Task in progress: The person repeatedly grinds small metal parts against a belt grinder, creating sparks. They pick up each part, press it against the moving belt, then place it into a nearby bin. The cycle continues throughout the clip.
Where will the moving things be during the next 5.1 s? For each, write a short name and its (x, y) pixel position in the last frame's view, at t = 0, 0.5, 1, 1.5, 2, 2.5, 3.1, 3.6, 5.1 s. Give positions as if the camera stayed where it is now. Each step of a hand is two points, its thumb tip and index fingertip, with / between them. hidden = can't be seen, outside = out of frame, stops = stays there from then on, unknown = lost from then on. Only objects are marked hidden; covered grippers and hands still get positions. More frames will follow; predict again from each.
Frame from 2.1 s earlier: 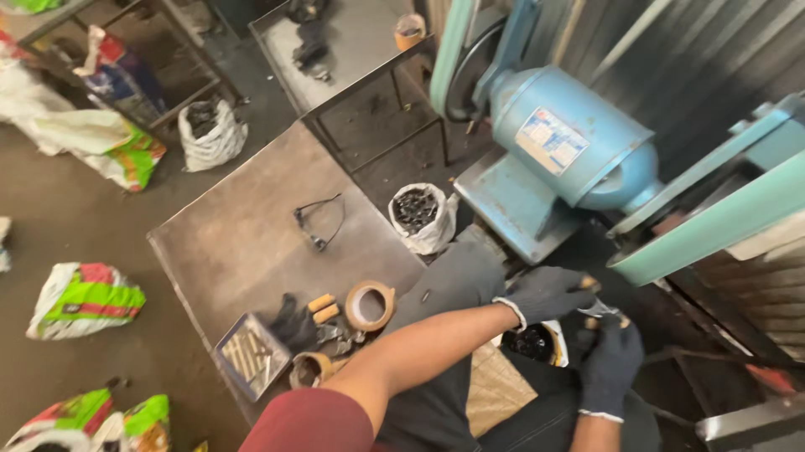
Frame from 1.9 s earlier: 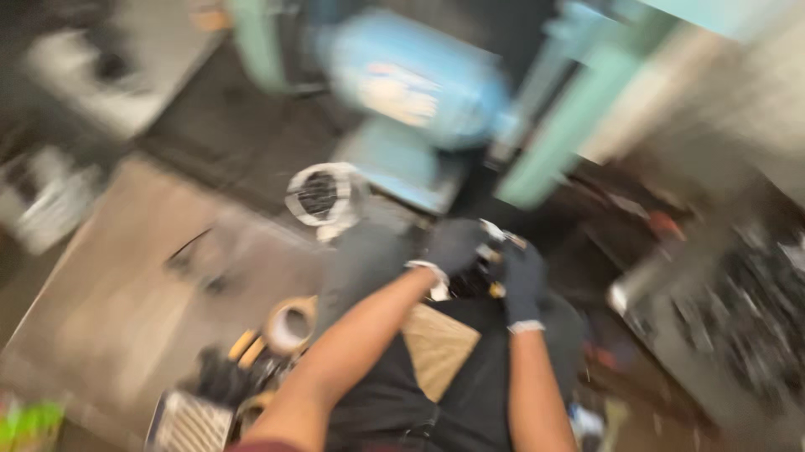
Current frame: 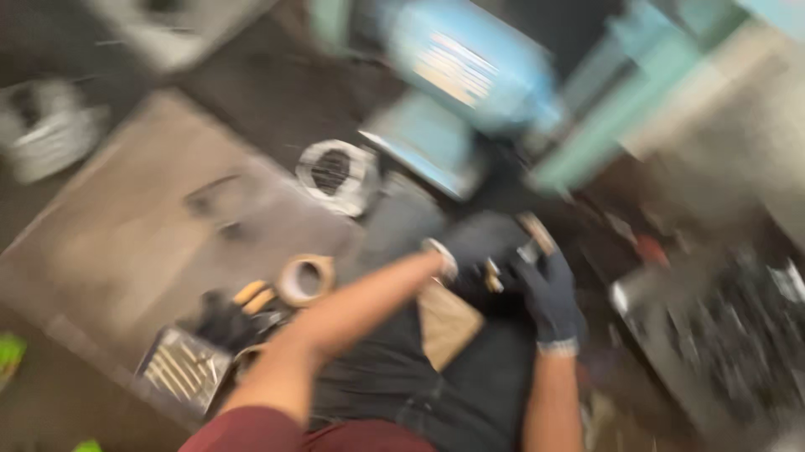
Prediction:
small forked metal part: (526, 252) (507, 214) (518, 221) (515, 240) (509, 233) (508, 230) (543, 213) hidden hidden
left hand: (522, 263)/(532, 252) (504, 209)/(501, 218) (512, 217)/(505, 223) (510, 232)/(508, 246) (493, 232)/(496, 239) (494, 231)/(498, 232) (516, 233)/(523, 231) (502, 244)/(495, 242) (512, 333)/(519, 321)
right hand: (522, 265)/(530, 233) (506, 214)/(499, 225) (505, 230)/(509, 213) (497, 249)/(504, 225) (499, 242)/(503, 225) (500, 241)/(509, 220) (540, 220)/(547, 211) (563, 313)/(589, 301) (623, 405)/(669, 403)

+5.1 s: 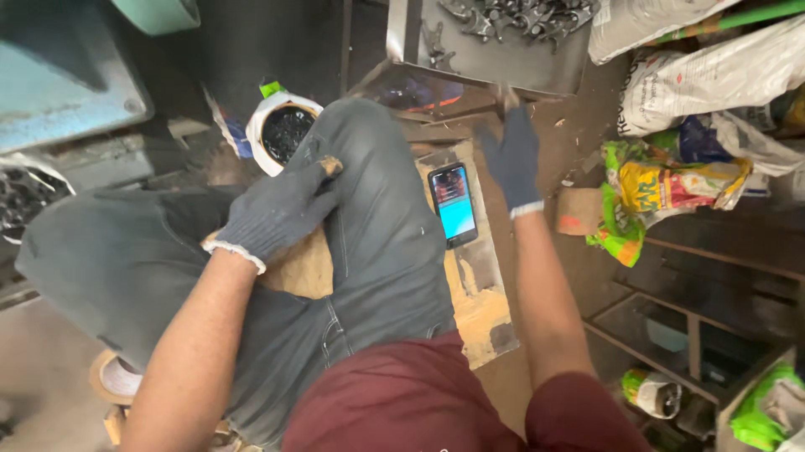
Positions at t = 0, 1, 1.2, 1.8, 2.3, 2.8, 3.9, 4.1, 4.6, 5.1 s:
small forked metal part: hidden (273, 139) (257, 127) (231, 85) (196, 76) (279, 55) (224, 79) (204, 55) (211, 71) (220, 40)
left hand: (336, 193)/(334, 169) (294, 172)/(301, 146) (279, 163)/(281, 156) (221, 122)/(197, 110) (176, 79)/(191, 112) (247, 65)/(251, 77) (216, 75)/(208, 90) (201, 64)/(212, 85) (200, 72)/(204, 99) (216, 47)/(218, 60)
right hand: (473, 127)/(499, 88) (291, 140)/(301, 109) (262, 149)/(272, 120) (261, 109)/(246, 104) (217, 85)/(203, 79) (284, 73)/(281, 55) (245, 90)/(248, 87) (228, 68)/(231, 67) (228, 81)/(224, 79) (238, 57)/(243, 55)

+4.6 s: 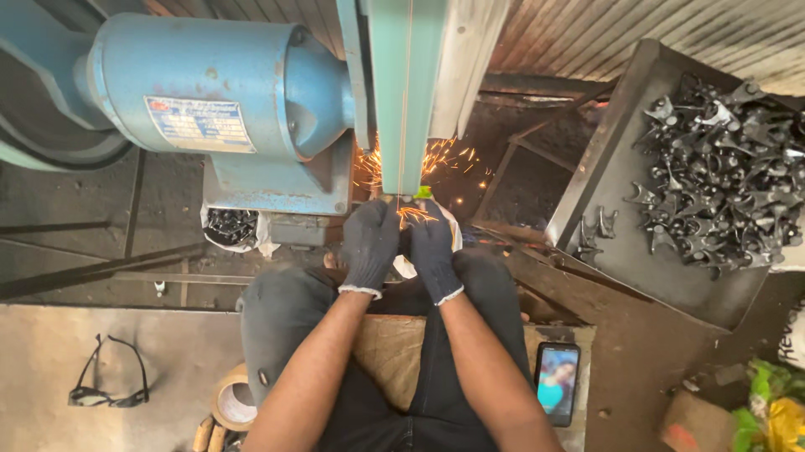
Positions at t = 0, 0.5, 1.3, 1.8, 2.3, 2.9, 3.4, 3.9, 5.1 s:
small forked metal part: (402, 200) (421, 187) (418, 208) (400, 210) (407, 190) (427, 183) (414, 235) (406, 210) (408, 205)
left hand: (396, 202)/(389, 217) (418, 196)/(413, 199) (409, 223)/(404, 207) (392, 209)/(384, 211) (399, 199)/(390, 207) (424, 190)/(420, 199) (406, 232)/(406, 225) (394, 211)/(401, 218) (403, 201)/(400, 207)
right hand: (411, 208)/(407, 205) (427, 200)/(430, 197) (420, 220)/(420, 213) (411, 217)/(408, 219) (414, 201)/(411, 201) (441, 188)/(438, 187) (416, 245)/(414, 212) (400, 228)/(391, 205) (404, 228)/(399, 199)

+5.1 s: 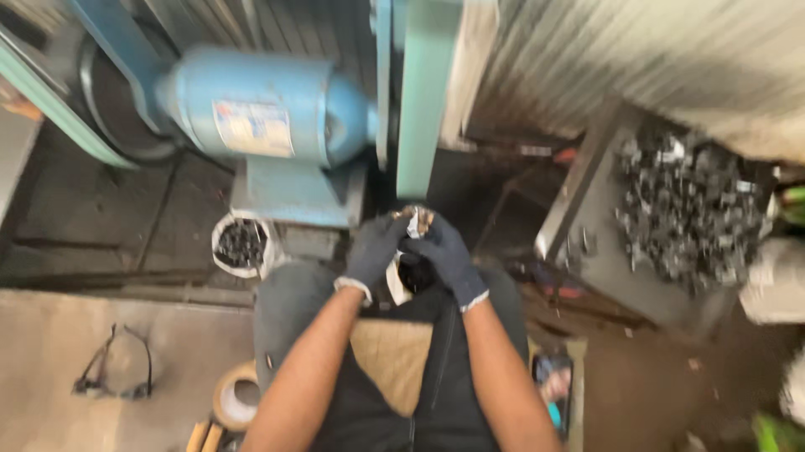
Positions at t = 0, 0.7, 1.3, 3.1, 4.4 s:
small forked metal part: (414, 222) (423, 220) (431, 206) hidden hidden
small forked metal part: (587, 241) (587, 241) (587, 241) (414, 233) (416, 208)
left hand: (409, 217)/(406, 225) (409, 223)/(413, 216) (427, 221)/(432, 224) (407, 225)/(407, 218) (414, 211)/(407, 224)
right hand: (410, 242)/(405, 216) (414, 234)/(411, 216) (438, 208)/(440, 195) (430, 226)/(418, 224) (425, 214)/(420, 212)

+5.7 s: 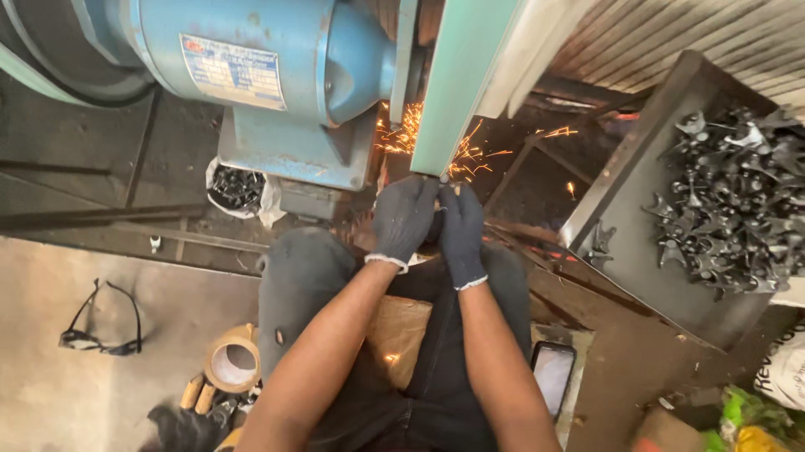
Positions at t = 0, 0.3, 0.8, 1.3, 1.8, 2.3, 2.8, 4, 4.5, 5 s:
small forked metal part: (441, 181) (439, 176) (420, 190) (427, 175) (450, 177) (429, 204) (422, 193) (431, 193) (425, 175) (445, 189)
left hand: (430, 178)/(424, 193) (431, 190)/(424, 186) (409, 188)/(398, 192) (417, 184)/(412, 179) (439, 185)/(434, 189) (422, 204)/(420, 206) (405, 189)/(407, 193) (419, 191)/(421, 193) (411, 187)/(422, 188) (431, 204)/(421, 209)
right hand: (445, 190)/(440, 194) (444, 189)/(438, 188) (429, 196)/(427, 200) (439, 184)/(437, 184) (460, 177)/(453, 178) (426, 224)/(437, 196) (413, 203)/(409, 185) (421, 214)/(419, 184) (418, 184)/(411, 174) (453, 193)/(462, 175)

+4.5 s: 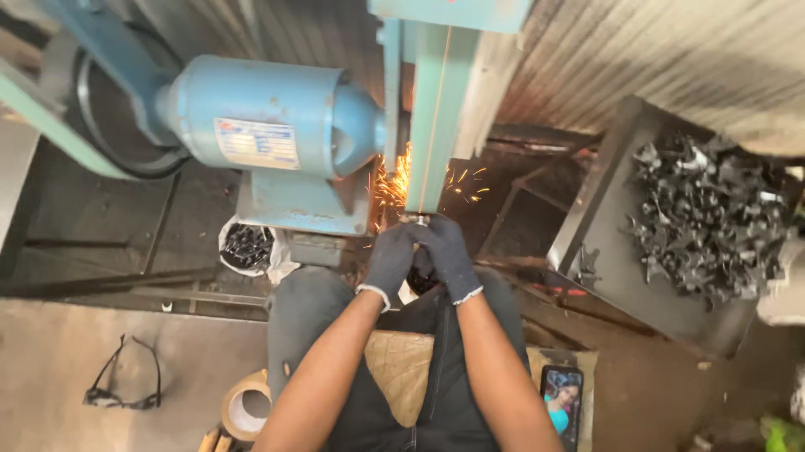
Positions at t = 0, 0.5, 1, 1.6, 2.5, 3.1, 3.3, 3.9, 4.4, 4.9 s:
small forked metal part: (419, 220) (438, 229) (447, 206) hidden hidden hidden hidden hidden hidden hidden
small forked metal part: (587, 261) (587, 261) (587, 261) (507, 244) (395, 219) (457, 221) (456, 244) (457, 223) (429, 229) (415, 222)
left hand: (407, 231)/(418, 232) (427, 243)/(418, 249) (433, 227)/(444, 222) (466, 284)/(460, 272) (393, 224)/(387, 234) (443, 227)/(442, 224) (441, 247)/(434, 244) (440, 228)/(430, 229) (421, 231)/(417, 231) (407, 223)/(404, 234)
right hand: (413, 227)/(406, 219) (445, 232)/(452, 216) (451, 200)/(450, 191) (583, 242)/(621, 228) (408, 230)/(403, 225) (460, 233)/(458, 230) (455, 251)/(456, 242) (457, 230)/(456, 221) (435, 237)/(434, 234) (421, 232)/(417, 230)

